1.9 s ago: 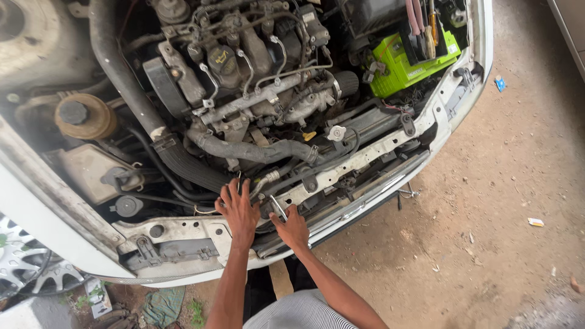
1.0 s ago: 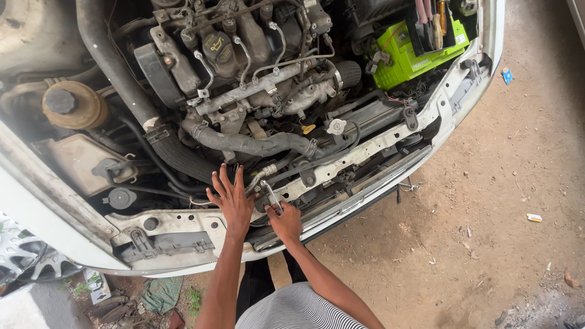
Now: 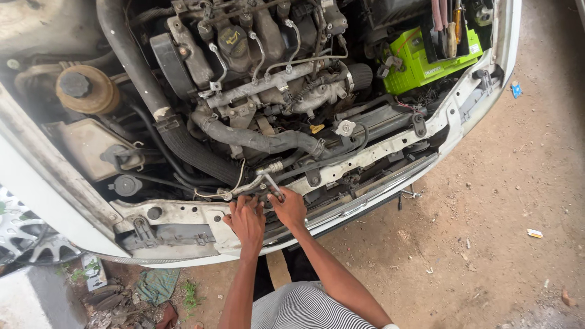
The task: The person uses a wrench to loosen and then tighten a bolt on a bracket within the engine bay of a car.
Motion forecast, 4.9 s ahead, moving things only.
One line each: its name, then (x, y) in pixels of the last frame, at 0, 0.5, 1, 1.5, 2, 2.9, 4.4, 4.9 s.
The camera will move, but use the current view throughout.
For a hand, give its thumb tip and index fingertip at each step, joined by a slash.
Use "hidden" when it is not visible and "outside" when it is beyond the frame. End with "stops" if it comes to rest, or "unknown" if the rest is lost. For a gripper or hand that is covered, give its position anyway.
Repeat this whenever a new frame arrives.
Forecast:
silver ring wrench: (278, 192) (276, 195) (276, 194) (308, 217) (337, 251) (286, 272) (184, 287) (193, 231)
left hand: (260, 205)/(256, 199) (260, 205)/(258, 201) (254, 203)/(253, 198) (253, 207)/(249, 193) (265, 212)/(258, 192) (286, 262)/(295, 258) (184, 259)/(201, 256) (188, 209)/(205, 204)
right hand: (269, 196)/(272, 192) (270, 196)/(271, 193) (269, 197)/(273, 197) (297, 215)/(299, 211) (330, 247)/(328, 246) (293, 284)/(293, 278) (286, 94)/(280, 84) (334, 141)/(332, 129)

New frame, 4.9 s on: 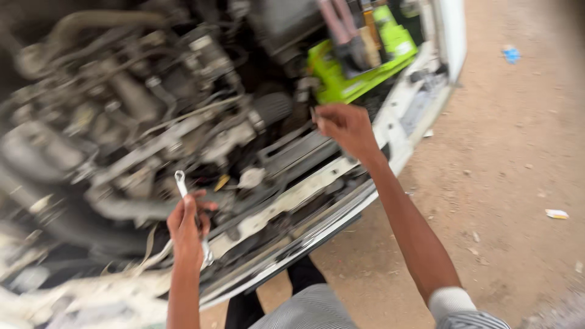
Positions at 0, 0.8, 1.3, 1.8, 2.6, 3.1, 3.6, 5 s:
silver ring wrench: (194, 218) (233, 249) (253, 209) (254, 212) (260, 227) (263, 228) (258, 229) (255, 229)
small metal bolt: (314, 114) (275, 198) (275, 194) (267, 191) (269, 191) hidden hidden hidden
left hand: (188, 196)/(204, 193) (235, 224)/(244, 225) (261, 204)/(260, 191) (263, 205)/(267, 203) (267, 212)/(261, 197) (270, 212)/(261, 198) (263, 210)/(267, 206) (263, 212)/(266, 204)
right hand: (319, 120)/(316, 111) (276, 202)/(274, 198) (276, 197)/(274, 190) (269, 197)/(266, 192) (271, 195)/(269, 190) (272, 195)/(267, 191) (266, 199)/(264, 195) (264, 197)/(273, 196)

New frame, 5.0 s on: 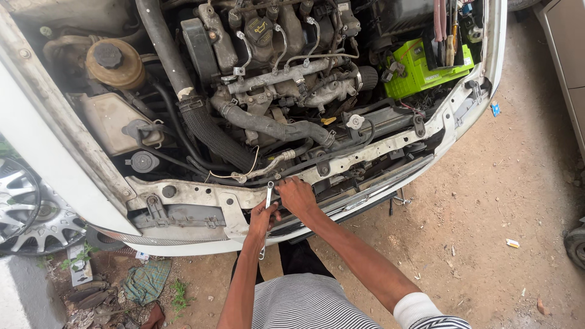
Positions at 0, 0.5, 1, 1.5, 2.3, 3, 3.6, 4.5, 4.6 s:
silver ring wrench: (266, 219) (267, 221) (264, 217) (251, 234) stops
left hand: (276, 204)/(279, 196) (276, 207)/(273, 193) (273, 208)/(271, 193) (261, 218)/(260, 205) (260, 220)/(264, 212) (262, 222)/(265, 214) (263, 225)/(268, 221) (260, 226)/(261, 218) (261, 226)/(261, 215)
right hand: (278, 189)/(286, 189) (281, 198)/(286, 186) (280, 190)/(283, 188) (276, 189)/(282, 186) (281, 194)/(283, 189) (281, 197)/(281, 189) (287, 197)/(281, 195) (290, 186)/(288, 181) (288, 188)/(287, 181)

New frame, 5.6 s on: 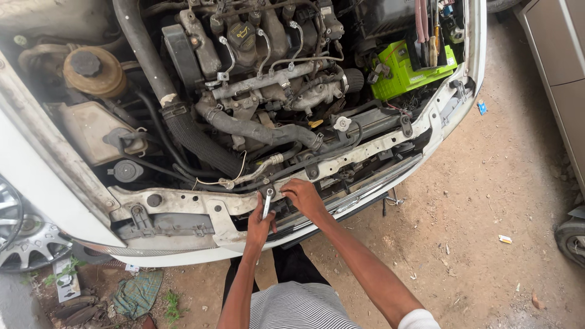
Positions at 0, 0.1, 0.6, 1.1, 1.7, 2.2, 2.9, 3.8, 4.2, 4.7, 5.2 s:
left hand: (273, 212)/(259, 193) (274, 213)/(260, 194) (276, 217)/(266, 195) (276, 217)/(264, 197) (275, 217)/(266, 199) (273, 216)/(276, 206) (272, 215)/(276, 211) (271, 215)/(271, 219) stops
right hand: (283, 194)/(282, 188) (283, 195)/(281, 189) (275, 191)/(273, 186) (273, 194)/(270, 191) (281, 196)/(272, 194) (269, 195)/(273, 194) (275, 198)/(274, 195) (282, 198)/(274, 192) (276, 197)/(273, 195) (266, 199)/(274, 192) (270, 197)/(269, 192)

